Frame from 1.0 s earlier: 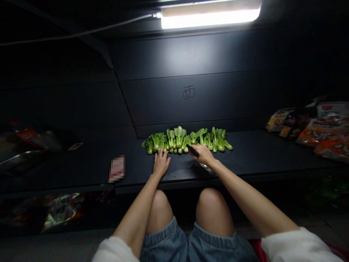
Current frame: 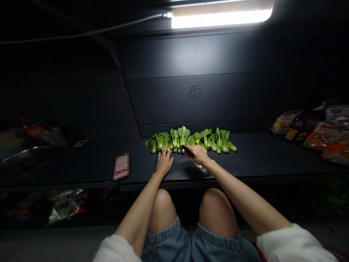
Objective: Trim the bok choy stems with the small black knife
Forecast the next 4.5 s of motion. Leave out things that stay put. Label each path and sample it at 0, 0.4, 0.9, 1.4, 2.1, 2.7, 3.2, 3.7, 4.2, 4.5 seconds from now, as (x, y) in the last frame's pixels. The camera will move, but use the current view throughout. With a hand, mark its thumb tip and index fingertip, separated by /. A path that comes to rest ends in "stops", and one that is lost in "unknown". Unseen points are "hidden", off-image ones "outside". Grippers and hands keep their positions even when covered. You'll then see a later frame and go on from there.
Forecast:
clear spray bottle with black nozzle: (198, 162) (191, 161) (188, 162) (185, 161) (181, 161) (178, 162) (189, 161) (200, 162) (209, 161) (215, 161)
left hand: (172, 157)/(172, 151) (162, 157)/(161, 151) (162, 157)/(161, 152) (160, 157)/(159, 152) (156, 156)/(155, 151) (155, 157)/(155, 151) (156, 157)/(155, 151) (158, 157)/(158, 150) (165, 155)/(164, 148) (171, 155)/(171, 148)
right hand: (185, 152)/(186, 151) (179, 151)/(180, 149) (176, 154)/(177, 152) (172, 153)/(172, 150) (167, 155)/(170, 153) (165, 157)/(167, 154) (177, 152)/(179, 150) (187, 151)/(190, 151) (197, 151)/(198, 150) (202, 151)/(203, 149)

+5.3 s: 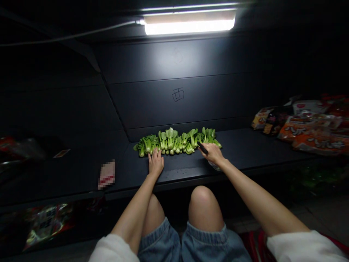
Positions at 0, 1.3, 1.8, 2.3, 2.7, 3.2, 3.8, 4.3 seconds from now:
clear spray bottle with black nozzle: (212, 159) (225, 159) (217, 159) (202, 160) (195, 162) (186, 162) (183, 161) (202, 156)
left hand: (161, 157)/(161, 150) (173, 156)/(173, 149) (171, 156)/(171, 149) (164, 158)/(164, 151) (160, 159)/(159, 152) (157, 160)/(157, 153) (155, 160)/(155, 154) (157, 159)/(158, 152)
right hand: (200, 148)/(201, 148) (213, 145)/(216, 146) (204, 147)/(205, 146) (189, 152)/(190, 150) (181, 155)/(182, 152) (174, 156)/(175, 154) (171, 155)/(172, 152) (196, 143)/(202, 135)

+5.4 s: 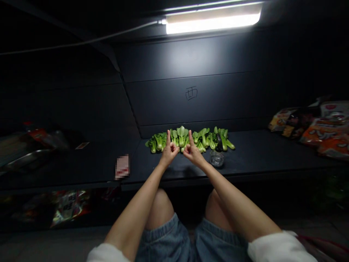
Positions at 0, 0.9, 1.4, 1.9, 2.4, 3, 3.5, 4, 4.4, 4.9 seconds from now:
clear spray bottle with black nozzle: (217, 155) (217, 155) (217, 155) (217, 155) (217, 155) (212, 154) (194, 156) (190, 157) (186, 160) (183, 160)
left hand: (179, 148)/(168, 132) (161, 135)/(167, 152) (157, 139)/(161, 154) (162, 140)/(174, 153) (170, 145)/(177, 150) (172, 152)/(175, 153) (159, 154)/(160, 150) (158, 156)/(155, 150) (157, 157)/(154, 150) (155, 157)/(154, 149)
right hand: (183, 152)/(190, 132) (196, 132)/(193, 151) (200, 137)/(197, 152) (195, 142)/(192, 152) (215, 145)/(235, 137) (203, 142)/(205, 142) (184, 148)/(183, 147) (180, 149)/(180, 150) (176, 156)/(174, 152) (173, 157)/(173, 154)

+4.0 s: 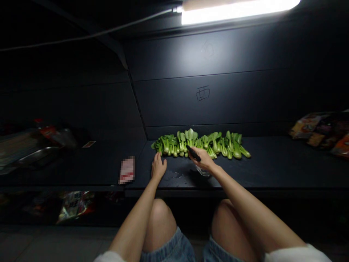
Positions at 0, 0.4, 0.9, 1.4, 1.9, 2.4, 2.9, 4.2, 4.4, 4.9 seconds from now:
clear spray bottle with black nozzle: (201, 164) (196, 167) (192, 167) (186, 166) (186, 167) (191, 165) (197, 166) (204, 166) (204, 165) (209, 164)
left hand: (164, 160)/(161, 152) (164, 160)/(160, 152) (161, 160)/(160, 151) (156, 161)/(156, 153) (156, 162)/(156, 153) (157, 161)/(156, 153) stops
right hand: (189, 155)/(189, 156) (184, 162)/(182, 157) (181, 162)/(181, 159) (174, 161)/(173, 157) (173, 162)/(173, 159) (180, 157)/(179, 155) (184, 156)/(184, 154) (191, 156)/(190, 154) (191, 154)/(191, 155) (196, 155)/(194, 153)

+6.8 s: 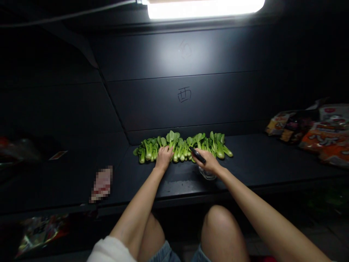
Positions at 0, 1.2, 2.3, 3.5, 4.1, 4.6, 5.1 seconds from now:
clear spray bottle with black nozzle: (206, 167) (219, 171) (227, 172) (236, 174) (229, 174) (214, 173) (206, 174)
left hand: (172, 153)/(173, 148) (175, 163)/(177, 154) (174, 163)/(175, 155) (173, 164)/(173, 156) (169, 168)/(168, 158) (168, 167)/(167, 158) (166, 166)/(165, 157)
right hand: (193, 156)/(193, 157) (203, 159)/(203, 158) (212, 157)/(212, 158) (221, 157)/(222, 159) (215, 162)/(215, 160) (200, 160)/(200, 158) (191, 163)/(190, 159)

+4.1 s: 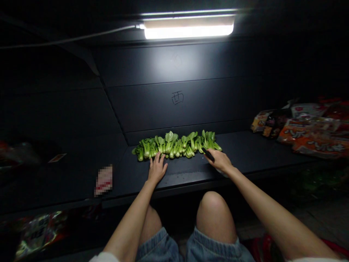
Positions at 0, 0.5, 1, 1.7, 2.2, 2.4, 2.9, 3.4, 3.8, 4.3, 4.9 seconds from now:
clear spray bottle with black nozzle: (218, 165) (205, 165) (198, 166) (190, 167) (184, 167) (183, 167) (176, 168) (170, 169) stops
left hand: (166, 164)/(165, 155) (165, 163)/(164, 155) (164, 162)/(162, 155) (148, 164)/(145, 155) (148, 164)/(144, 156) (148, 164)/(144, 156) (145, 164)/(139, 157) (142, 166)/(138, 156) (137, 167)/(135, 158) stops
right hand: (206, 156)/(206, 154) (192, 154)/(193, 153) (185, 157)/(184, 155) (178, 159)/(178, 157) (171, 159)/(171, 157) (170, 161)/(170, 158) (162, 162)/(162, 159) (156, 164)/(158, 161) (152, 165)/(155, 163) (152, 165)/(154, 164) (154, 163)/(157, 160)

